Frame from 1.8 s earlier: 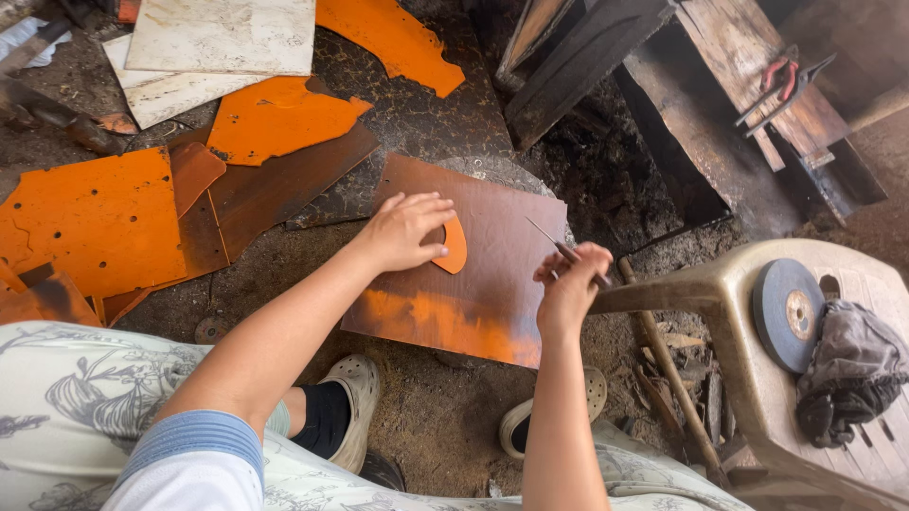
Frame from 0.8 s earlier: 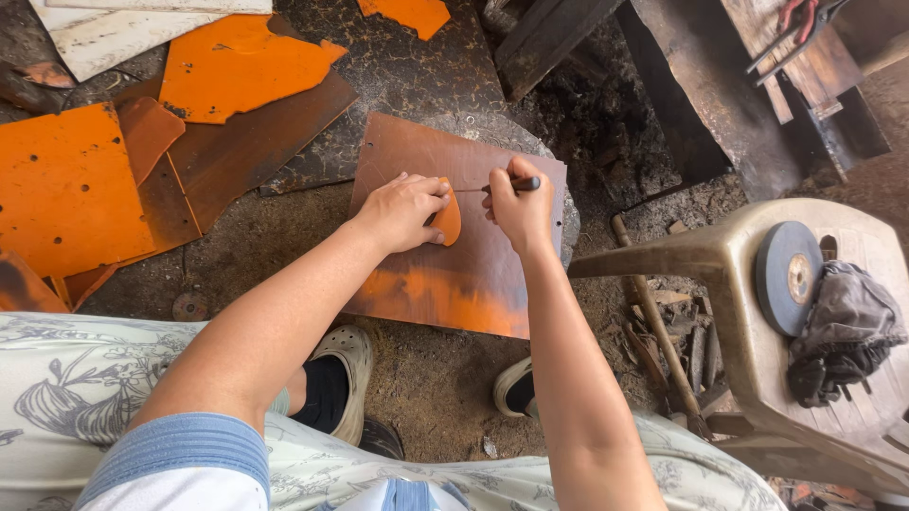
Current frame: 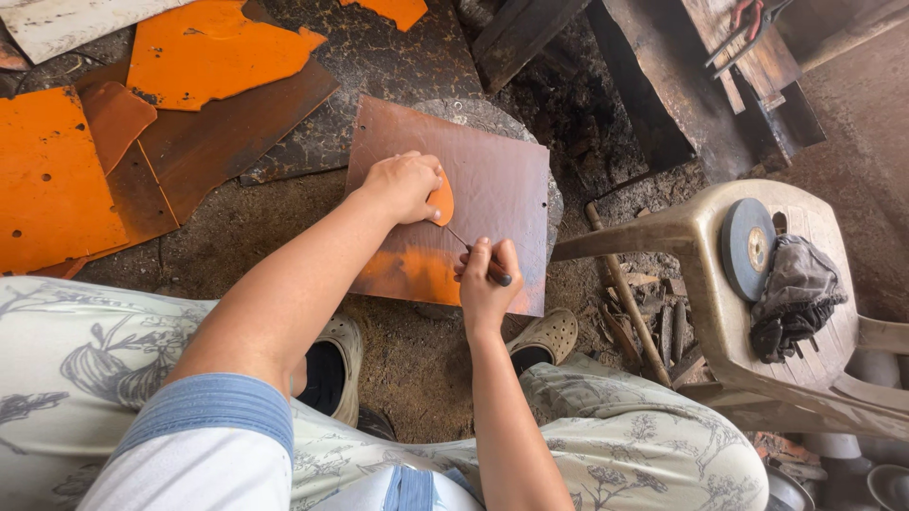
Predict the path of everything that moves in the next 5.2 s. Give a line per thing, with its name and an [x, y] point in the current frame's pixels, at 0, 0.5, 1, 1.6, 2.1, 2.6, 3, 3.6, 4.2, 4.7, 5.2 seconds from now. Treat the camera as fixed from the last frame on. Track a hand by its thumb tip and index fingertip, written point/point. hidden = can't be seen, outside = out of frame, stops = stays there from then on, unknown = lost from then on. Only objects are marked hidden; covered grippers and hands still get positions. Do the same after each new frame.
small curved orange template: [443, 199] [441, 203] [442, 203] [428, 182] [429, 182] [431, 187] [432, 189] [430, 186] [427, 176] [431, 184] [437, 187]
dark-handled scribing awl: [480, 260] [455, 242] [495, 248] [502, 163] [444, 157] [439, 162] [442, 161] [439, 141] [486, 105] [464, 150] [463, 150]
left hand: [436, 216]/[435, 195] [430, 215]/[431, 194] [429, 215]/[432, 191] [448, 214]/[444, 191] [453, 220]/[449, 197] [447, 226]/[448, 207] [452, 225]/[452, 199] [449, 222]/[449, 203] [443, 222]/[440, 204] stops
right hand: [484, 239]/[481, 261] [451, 220]/[456, 245] [492, 229]/[498, 252] [505, 146]/[512, 166] [428, 145]/[446, 158] [426, 145]/[446, 157] [430, 148]/[449, 158] [424, 132]/[451, 134] [468, 90]/[464, 93] [451, 173]/[458, 161] [446, 180]/[458, 159]

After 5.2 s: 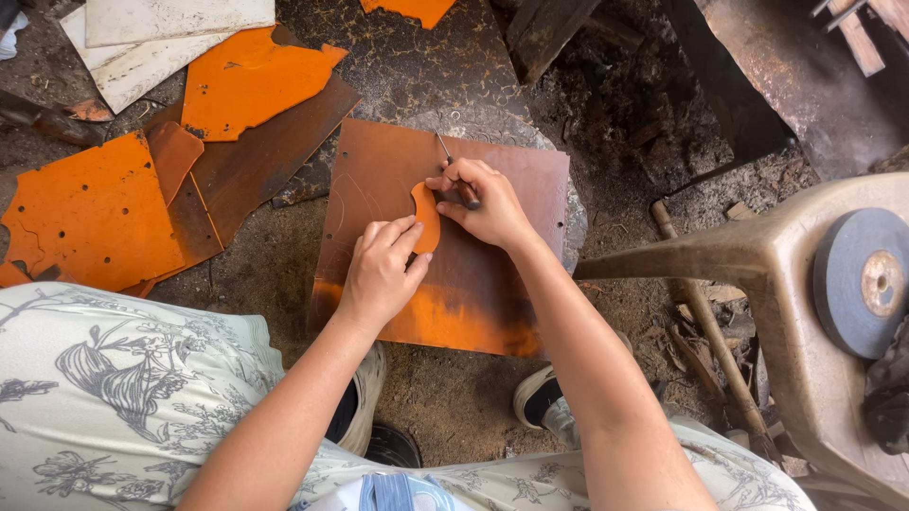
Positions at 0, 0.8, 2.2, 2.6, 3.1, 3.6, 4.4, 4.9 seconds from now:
dark-handled scribing awl: [456, 173] [449, 175] [477, 155] [425, 172] [416, 160] [431, 148] [458, 152] [467, 215]
left hand: [427, 255]/[418, 224] [422, 257]/[417, 236] [423, 259]/[420, 237] [435, 267]/[430, 248] [431, 265]/[426, 244] [431, 253]/[423, 233] stops
right hand: [439, 208]/[449, 185] [430, 205]/[445, 187] [462, 144]/[458, 151] [403, 161]/[421, 176] [390, 157]/[414, 163] [414, 132]/[435, 147] [444, 137]/[460, 155] [452, 195]/[469, 216]

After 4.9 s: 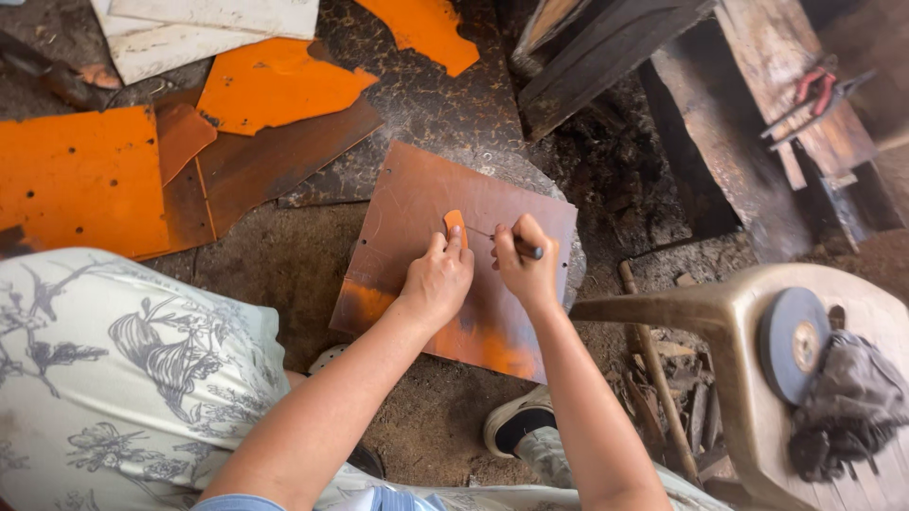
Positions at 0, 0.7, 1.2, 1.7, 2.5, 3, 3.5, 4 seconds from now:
small curved orange template: [456, 233] [500, 284] [466, 256] [547, 218] [503, 265] [492, 259] [492, 256] [485, 254]
dark-handled scribing awl: [508, 243] [662, 335] [621, 288] [632, 288] [637, 275] [642, 272] [647, 269] [599, 218]
square brown sheet with orange edge: [457, 260] [457, 260] [457, 260] [495, 286] [478, 270] [482, 274] [486, 276] [467, 255]
left hand: [455, 267]/[454, 256] [503, 249]/[498, 217] [487, 236]/[473, 230] [544, 223]/[545, 220] [504, 292]/[510, 242] [486, 291]/[506, 231] [473, 241]/[474, 206] [472, 270]/[479, 253]
right hand: [498, 224]/[510, 244] [639, 322]/[644, 310] [594, 296]/[599, 278] [612, 293]/[620, 279] [613, 276]/[621, 259] [615, 274]/[626, 258] [619, 270]/[626, 254] [585, 209]/[588, 215]

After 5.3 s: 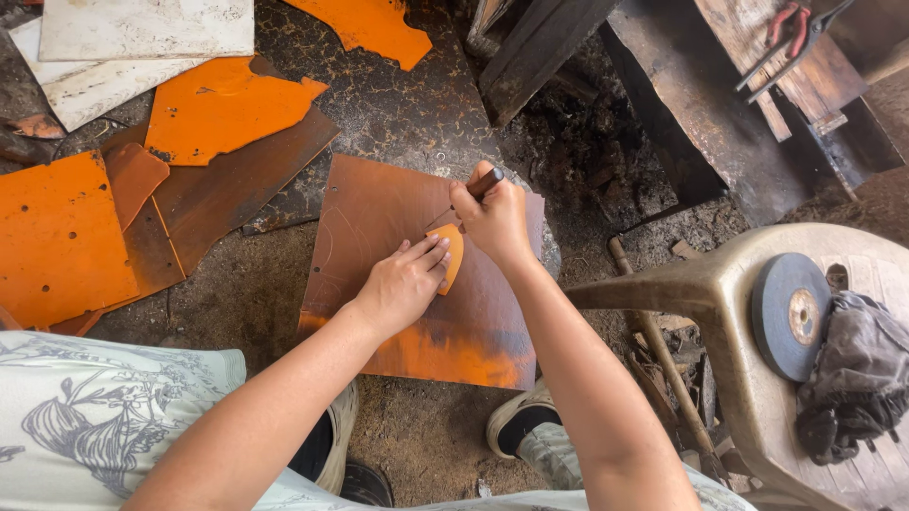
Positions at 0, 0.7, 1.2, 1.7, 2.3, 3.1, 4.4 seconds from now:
small curved orange template: [452, 255] [454, 256] [454, 257] [458, 255] [465, 269] [464, 267] [463, 284]
dark-handled scribing awl: [469, 196] [485, 192] [516, 235] [496, 330] [518, 347] [453, 306] [451, 334]
left hand: [434, 274]/[442, 254] [437, 279]/[443, 257] [440, 280]/[445, 257] [446, 280]/[451, 257] [458, 278]/[476, 251] [445, 258]/[466, 251] [461, 258]/[480, 249]
right hand: [453, 180]/[471, 200] [472, 184]/[490, 200] [501, 221]/[520, 241] [490, 310]/[498, 338] [513, 328]/[516, 351] [439, 281]/[450, 296] [444, 313]/[457, 346]

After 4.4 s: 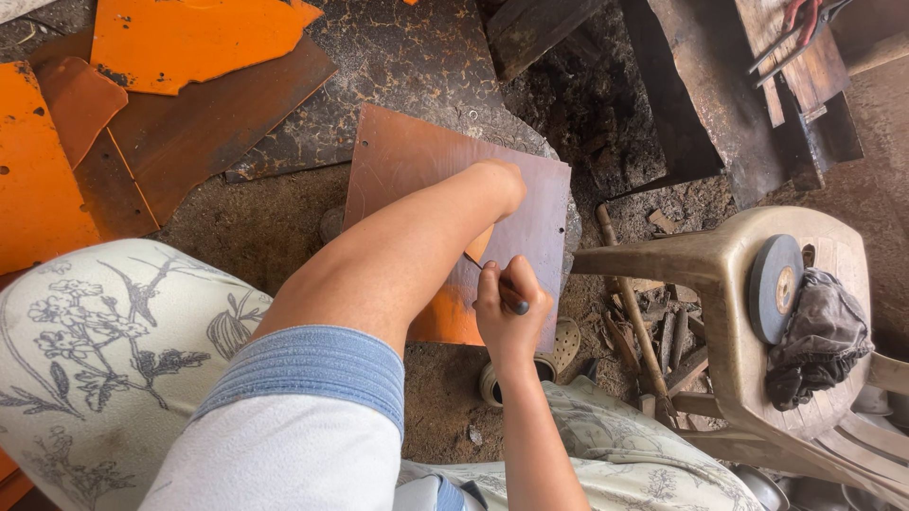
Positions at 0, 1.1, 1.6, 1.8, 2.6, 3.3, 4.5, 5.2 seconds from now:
small curved orange template: [480, 241] [477, 233] [480, 227] [479, 225] [486, 225] [533, 248] [527, 230] [519, 233]
dark-handled scribing awl: [497, 282] [557, 294] [533, 275] [514, 300] [561, 341] [587, 324] [550, 252] [565, 270]
square brown sheet with orange edge: [454, 230] [454, 230] [454, 230] [454, 230] [455, 242] [464, 233] [439, 214] [437, 221]
left hand: [481, 215]/[497, 208] [467, 215]/[484, 206] [472, 214]/[484, 202] [473, 214]/[488, 199] [514, 215]/[508, 194] [489, 249]/[499, 235] [375, 204]/[360, 162] [492, 253]/[498, 235]
right hand: [491, 263]/[504, 293] [545, 269]/[546, 290] [527, 258]/[531, 283] [510, 279]/[514, 304] [555, 325]/[565, 322] [571, 309]/[584, 298] [523, 254]/[539, 244] [536, 269]/[554, 257]

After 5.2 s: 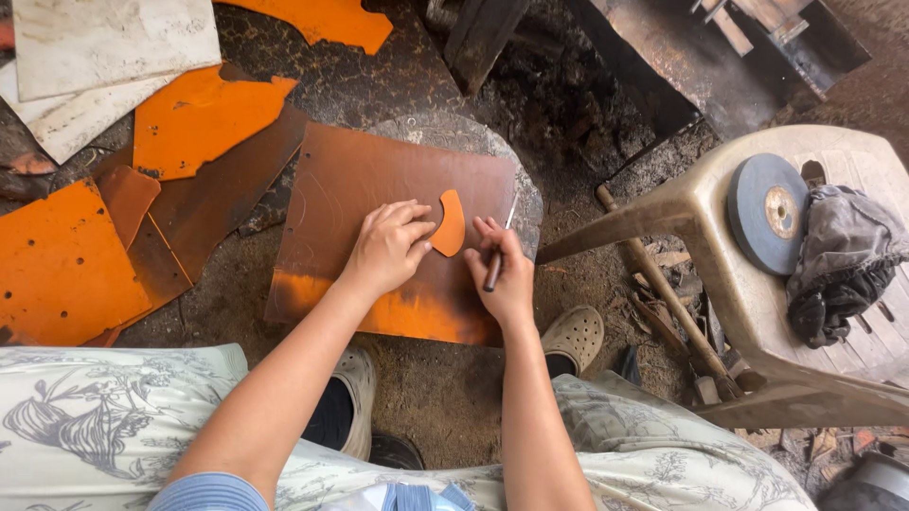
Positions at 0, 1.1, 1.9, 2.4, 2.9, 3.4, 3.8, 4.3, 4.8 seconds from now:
small curved orange template: [450, 224] [450, 224] [451, 224] [451, 220] [442, 222] [429, 218] stops
dark-handled scribing awl: [500, 251] [578, 258] [578, 261] [577, 262] [598, 265] [519, 212] [476, 188] [466, 183] [479, 202]
left hand: [427, 250]/[431, 231] [384, 224]/[386, 202] [442, 252]/[448, 224] [442, 247]/[445, 230] [375, 150]/[375, 129] [423, 234]/[432, 210] [420, 247]/[431, 216] stops
right hand: [471, 256]/[485, 241] [557, 239]/[567, 243] [561, 243]/[568, 248] [560, 243]/[566, 248] [609, 251]/[595, 243] [507, 186]/[511, 194] [466, 169]/[474, 190] [453, 165]/[466, 185] [470, 187]/[478, 205]

